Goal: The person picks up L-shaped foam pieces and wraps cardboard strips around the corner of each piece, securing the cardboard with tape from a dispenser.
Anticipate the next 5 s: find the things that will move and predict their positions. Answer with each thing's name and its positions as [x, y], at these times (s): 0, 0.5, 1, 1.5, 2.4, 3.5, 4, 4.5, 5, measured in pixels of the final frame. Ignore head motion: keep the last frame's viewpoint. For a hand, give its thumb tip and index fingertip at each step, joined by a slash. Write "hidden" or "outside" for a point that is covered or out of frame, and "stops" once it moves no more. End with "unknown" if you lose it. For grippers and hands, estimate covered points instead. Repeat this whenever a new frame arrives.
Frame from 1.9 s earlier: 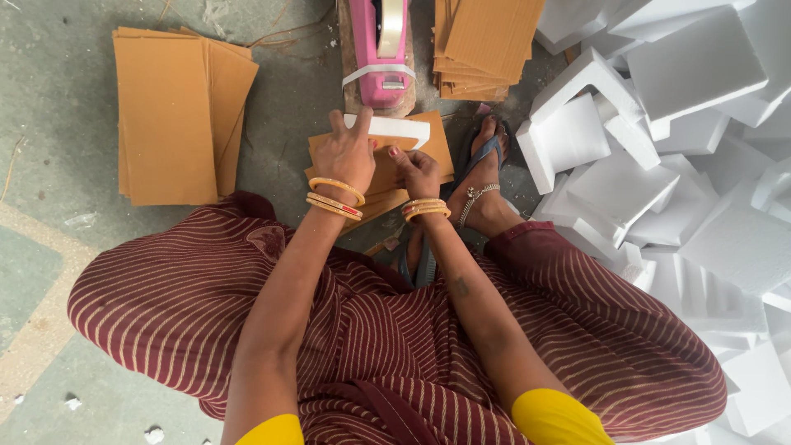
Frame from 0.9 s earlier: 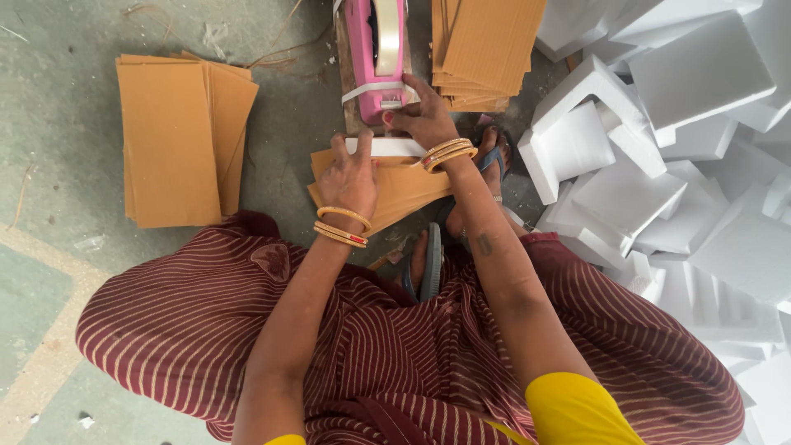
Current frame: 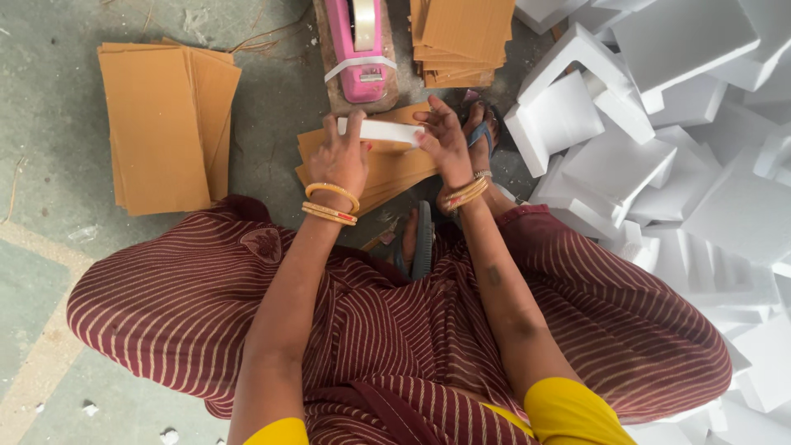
L-shaped foam piece with cardboard: [381, 135] [379, 143] [357, 133] [376, 128] hidden hidden hidden hidden hidden
white L-shaped foam piece: [684, 40] [684, 40] [684, 40] [684, 40] [684, 40] [684, 40] [687, 29] [459, 79] [392, 149]
long brown cardboard strip: hidden hidden hidden hidden [371, 153] [371, 153] [371, 153] [371, 153] [342, 161]
left hand: [365, 144]/[359, 115] [362, 148]/[355, 116] [326, 136]/[316, 119] [325, 176]/[315, 158] [321, 170]/[312, 157] [325, 175]/[297, 143] [327, 173]/[302, 143] [323, 152]/[297, 126] [313, 149]/[296, 140]
right hand: [414, 138]/[431, 100] [375, 161]/[396, 119] [390, 141]/[386, 125] [412, 156]/[423, 96] [537, 181]/[541, 129] [678, 68]/[741, 53] [673, 52]/[757, 51] [460, 139]/[471, 129] [386, 190]/[401, 174]

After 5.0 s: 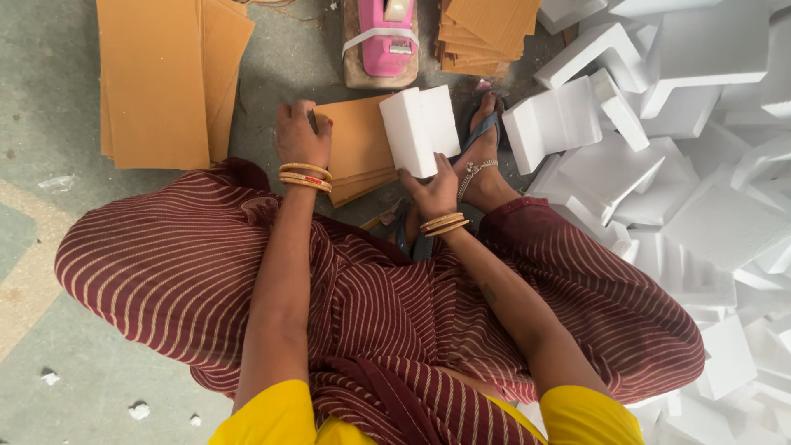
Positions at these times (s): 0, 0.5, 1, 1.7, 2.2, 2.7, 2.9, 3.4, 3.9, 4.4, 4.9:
white L-shaped foam piece: [418, 129] [420, 125] [382, 137] [386, 111] [391, 133] [388, 131] [391, 133] [390, 132] [368, 106] [379, 110] [390, 111]
long brown cardboard strip: [356, 136] [377, 117] [358, 93] [360, 108] [368, 101] hidden hidden hidden hidden hidden hidden
brown cardboard strip: [492, 19] [492, 19] [492, 19] [492, 19] [492, 19] [492, 19] outside [469, 51] [384, 139] [373, 155] [379, 159]
left hand: [327, 121]/[309, 108] [410, 129]/[372, 102] [355, 146]/[335, 127] [360, 146]/[333, 124] [362, 135]/[353, 110] [377, 111]/[373, 91] [374, 107]/[374, 86] [379, 109]/[378, 87] [375, 114]/[372, 86] [391, 98]/[379, 101] [370, 124]/[373, 97]
right hand: [402, 171]/[418, 156] [391, 174]/[407, 149] [459, 118]/[473, 101] [413, 154]/[433, 113] [402, 155]/[412, 133] [469, 23]/outside outside [418, 100]/[495, 35] [346, 184]/[388, 137] [347, 174]/[377, 139] [388, 147]/[406, 125]

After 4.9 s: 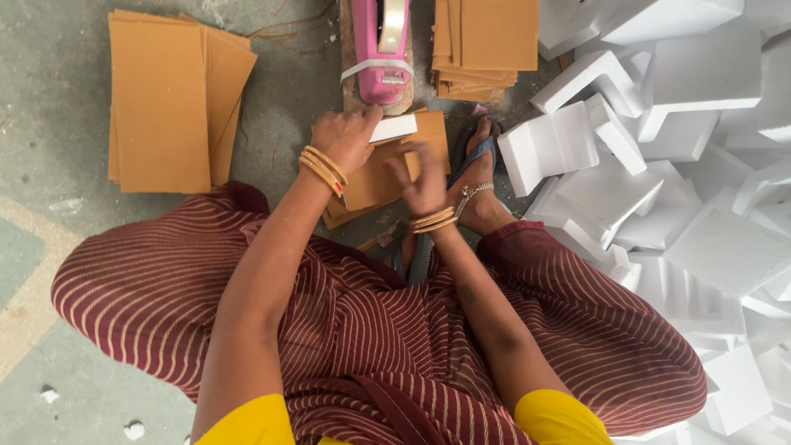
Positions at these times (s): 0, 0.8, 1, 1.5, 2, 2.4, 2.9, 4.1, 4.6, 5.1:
white L-shaped foam piece: [387, 130] [374, 130] [372, 128] [372, 126] [377, 129] [384, 130] [383, 120] [386, 134] [384, 143] [389, 147]
left hand: [368, 141]/[370, 116] [359, 152]/[343, 119] [354, 150]/[340, 122] [354, 148]/[344, 119] [361, 139]/[359, 108] [374, 144]/[363, 118] [365, 132]/[363, 110] [361, 140]/[367, 121] [362, 146]/[368, 126] [366, 150]/[371, 127]
right hand: [385, 164]/[402, 143] [386, 144]/[401, 114] [385, 145]/[400, 114] [383, 142]/[402, 112] [382, 143]/[400, 111] [419, 73]/[412, 70] [396, 136]/[396, 140] [399, 99]/[410, 61] [387, 120]/[404, 75] [407, 123]/[406, 120]

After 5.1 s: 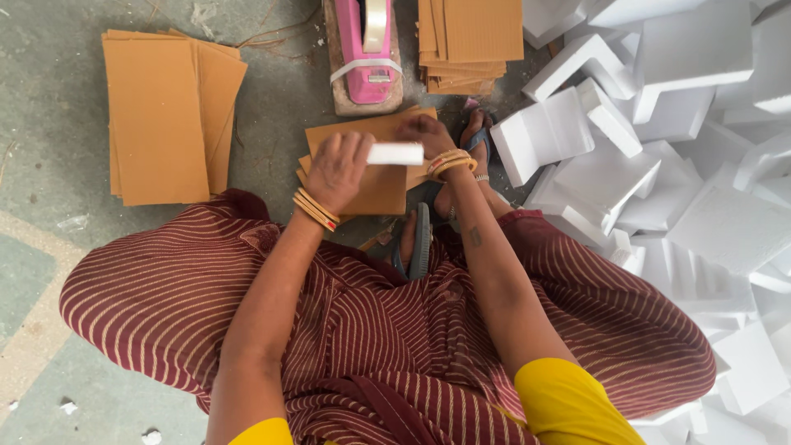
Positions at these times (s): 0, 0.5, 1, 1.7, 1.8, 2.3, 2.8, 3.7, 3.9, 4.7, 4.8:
white L-shaped foam piece: [387, 155] [386, 144] [355, 121] [371, 143] [375, 137] [377, 134] [379, 127] [379, 136] [380, 132] [386, 157] [385, 146]
brown cardboard strip: [378, 187] [376, 183] [359, 144] [378, 179] [375, 174] [376, 171] [371, 174] [376, 172] [376, 173] [379, 186] [377, 182]
left hand: [364, 159]/[368, 135] [364, 153]/[368, 128] [327, 153]/[297, 142] [370, 151]/[366, 115] [368, 147]/[362, 108] [368, 150]/[358, 123] [367, 147]/[356, 119] [355, 144]/[361, 125] [358, 148]/[359, 125] [366, 154]/[369, 136] [366, 153]/[368, 131]
right hand: [404, 126]/[403, 123] [378, 162]/[394, 128] [386, 163]/[409, 131] [383, 153]/[368, 124] [386, 154]/[375, 122] [384, 64]/[384, 73] [380, 146]/[382, 151] [385, 107]/[399, 66] [380, 101]/[395, 57] [393, 124]/[395, 111] [410, 125]/[411, 111]

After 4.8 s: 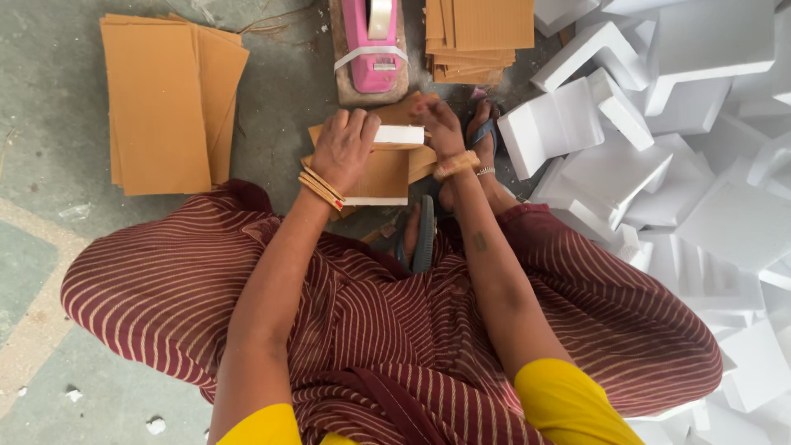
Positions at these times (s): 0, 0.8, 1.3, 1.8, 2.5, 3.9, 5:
white L-shaped foam piece: [391, 137] [366, 120] [382, 138] [382, 135] [392, 114] [407, 159] [369, 122]
long brown cardboard strip: hidden hidden [387, 126] [385, 121] hidden [407, 144] hidden
brown cardboard strip: [383, 173] [371, 149] [379, 153] [380, 151] [392, 129] [397, 174] [356, 158]
left hand: [372, 145]/[374, 123] [350, 146]/[326, 117] [366, 151]/[356, 115] [365, 145]/[357, 113] [374, 128]/[366, 97] [385, 157]/[389, 130] [350, 139]/[335, 112]
right hand: [416, 118]/[417, 104] [383, 162]/[399, 138] [397, 145]/[398, 116] [396, 70]/[393, 80] [386, 135]/[398, 145] [401, 136]/[424, 92] [389, 143]/[403, 110]

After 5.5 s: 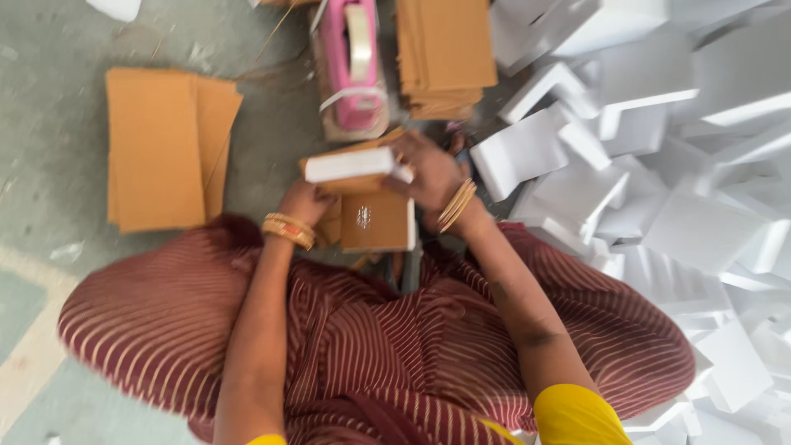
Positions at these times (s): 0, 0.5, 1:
left hand: [334, 195]/[327, 181] [320, 197]/[314, 177] [332, 187]/[315, 156]
right hand: [383, 185]/[384, 145] [510, 149]/[521, 112] [742, 89]/outside

